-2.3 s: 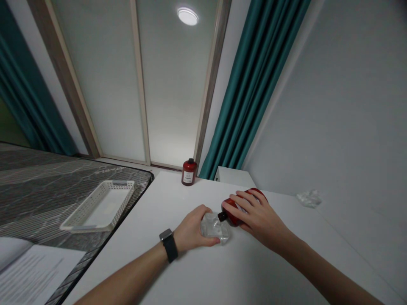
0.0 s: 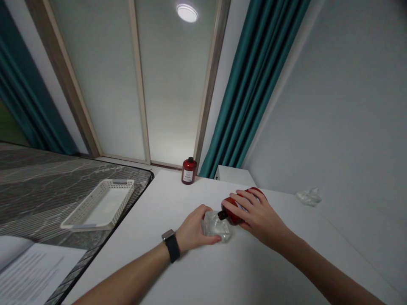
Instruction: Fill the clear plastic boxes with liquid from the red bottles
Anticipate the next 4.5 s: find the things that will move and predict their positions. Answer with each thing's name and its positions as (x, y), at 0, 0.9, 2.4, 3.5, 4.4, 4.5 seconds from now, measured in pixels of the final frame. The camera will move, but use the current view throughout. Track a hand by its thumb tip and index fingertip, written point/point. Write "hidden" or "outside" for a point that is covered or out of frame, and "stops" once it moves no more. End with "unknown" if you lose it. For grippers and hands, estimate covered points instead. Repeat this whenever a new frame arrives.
dark red bottle: (240, 208) (238, 210) (218, 195) stops
left hand: (218, 239)/(214, 216) (218, 239)/(214, 217) (213, 246)/(212, 221) (213, 242)/(215, 218) (222, 227)/(217, 216) (221, 229)/(215, 216)
right hand: (236, 216)/(224, 204) (238, 217)/(226, 201) (216, 195)/(223, 181) (225, 248)/(225, 209) (218, 246)/(225, 205) (220, 246)/(225, 205)

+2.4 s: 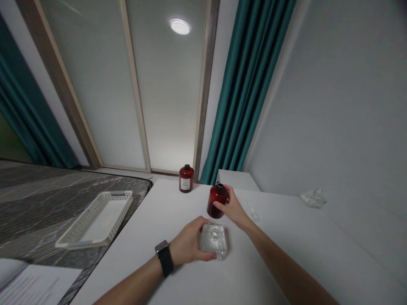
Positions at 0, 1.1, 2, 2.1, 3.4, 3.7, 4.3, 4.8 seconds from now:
left hand: (214, 258)/(212, 230) (213, 254)/(215, 227) (222, 237)/(217, 224) (221, 238)/(214, 225) (209, 233)/(213, 227) (213, 247)/(218, 228) (210, 250)/(217, 228) (209, 253)/(216, 225)
right hand: (214, 202)/(221, 186) (227, 260)/(225, 216) (220, 258)/(224, 212) (221, 258)/(224, 212) (239, 225)/(233, 223) (247, 222)/(240, 215) (251, 215)/(254, 211) (260, 210)/(262, 209)

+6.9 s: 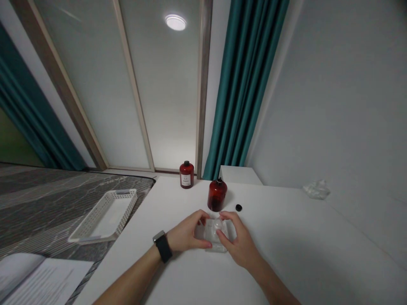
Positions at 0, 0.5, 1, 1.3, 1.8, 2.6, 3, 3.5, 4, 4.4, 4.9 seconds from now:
right hand: (221, 229)/(219, 216) (225, 232)/(223, 207) (220, 233)/(221, 205) (220, 234)/(223, 204) (222, 235)/(223, 203) (222, 236)/(223, 204) (222, 237)/(222, 204) (219, 232)/(221, 205) stops

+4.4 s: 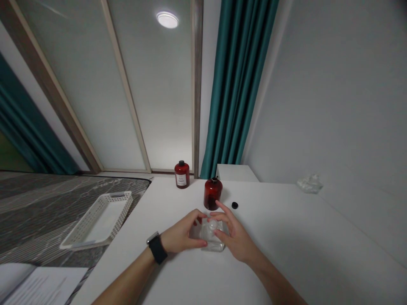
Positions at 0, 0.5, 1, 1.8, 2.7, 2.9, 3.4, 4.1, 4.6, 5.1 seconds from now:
clear square plastic box: (213, 234) (212, 233) (214, 230) (214, 232) (213, 232) (213, 232) (213, 232) (218, 229) (239, 220) (246, 212)
small black bottle cap: (235, 205) (235, 205) (235, 205) (235, 205) (235, 205) (235, 205) (235, 205) (238, 207) (258, 225) (260, 233)
translucent white nozzle top: (213, 225) (212, 224) (217, 221) (215, 224) (213, 224) (213, 224) (213, 224) (219, 221) (240, 212) (246, 205)
left hand: (206, 246)/(208, 222) (208, 245)/(207, 221) (205, 241)/(207, 217) (209, 242)/(211, 215) (203, 216)/(204, 208) (200, 211)/(200, 202) (203, 223)/(207, 205) (212, 241)/(214, 218) (235, 229)/(230, 215) (239, 240)/(242, 214)
right hand: (213, 229)/(216, 203) (213, 229)/(216, 204) (218, 226)/(219, 202) (216, 228)/(214, 206) (240, 212)/(234, 204) (240, 210)/(234, 200) (238, 210)/(231, 201) (237, 207)/(236, 196) (255, 226)/(251, 215) (256, 235)/(248, 227)

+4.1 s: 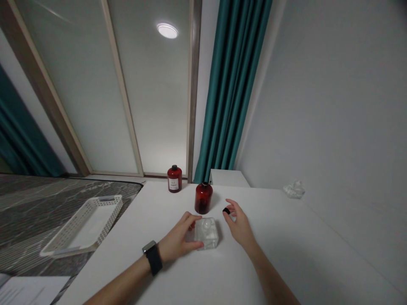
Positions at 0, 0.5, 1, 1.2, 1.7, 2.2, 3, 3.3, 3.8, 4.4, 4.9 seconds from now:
dark red bottle: (203, 198) (203, 198) (203, 198) (203, 198) (204, 198) (202, 201) (200, 224) (201, 225) (200, 227) (202, 229) (203, 229)
clear square plastic box: (207, 232) (227, 223) (234, 216) (233, 210) stops
small black bottle cap: (226, 211) (243, 227) (245, 235) (243, 231) (241, 234) (239, 235) (224, 234) (207, 201) (201, 209) (202, 211) (203, 212)
translucent white nozzle top: (207, 225) (228, 216) (234, 209) (234, 203) stops
left hand: (200, 244)/(203, 221) (223, 233)/(219, 218) (226, 243)/(230, 218) (226, 233)/(229, 210) (204, 199)/(202, 187) (206, 203)/(202, 185) (200, 233)/(198, 204) (199, 231)/(198, 205) (202, 236)/(199, 209) (204, 239)/(202, 211) (198, 234)/(201, 213)
right hand: (226, 212)/(225, 200) (242, 229)/(239, 219) (243, 238)/(235, 231) (241, 234)/(234, 228) (241, 238)/(232, 231) (242, 240)/(233, 234) (228, 237)/(226, 234) (213, 206)/(213, 205) (206, 215)/(203, 212) (208, 216)/(206, 215) (210, 214)/(207, 213)

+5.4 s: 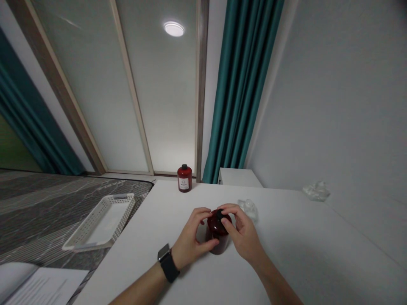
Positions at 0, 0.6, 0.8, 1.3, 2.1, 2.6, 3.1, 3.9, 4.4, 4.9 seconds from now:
left hand: (215, 240)/(214, 217) (205, 241)/(221, 223) (205, 239)/(220, 223) (204, 235)/(220, 222) (203, 235)/(220, 223) (204, 235)/(220, 223) (204, 235)/(220, 223) (222, 245)/(219, 215) (221, 246)/(217, 216) (210, 231)/(208, 208)
right hand: (224, 218)/(222, 215) (226, 216)/(224, 214) (227, 216)/(223, 214) (227, 218)/(221, 213) (229, 216)/(226, 204) (230, 215)/(226, 204) (229, 215)/(225, 204) (223, 221)/(220, 204) (222, 221)/(220, 206) (225, 216)/(222, 203)

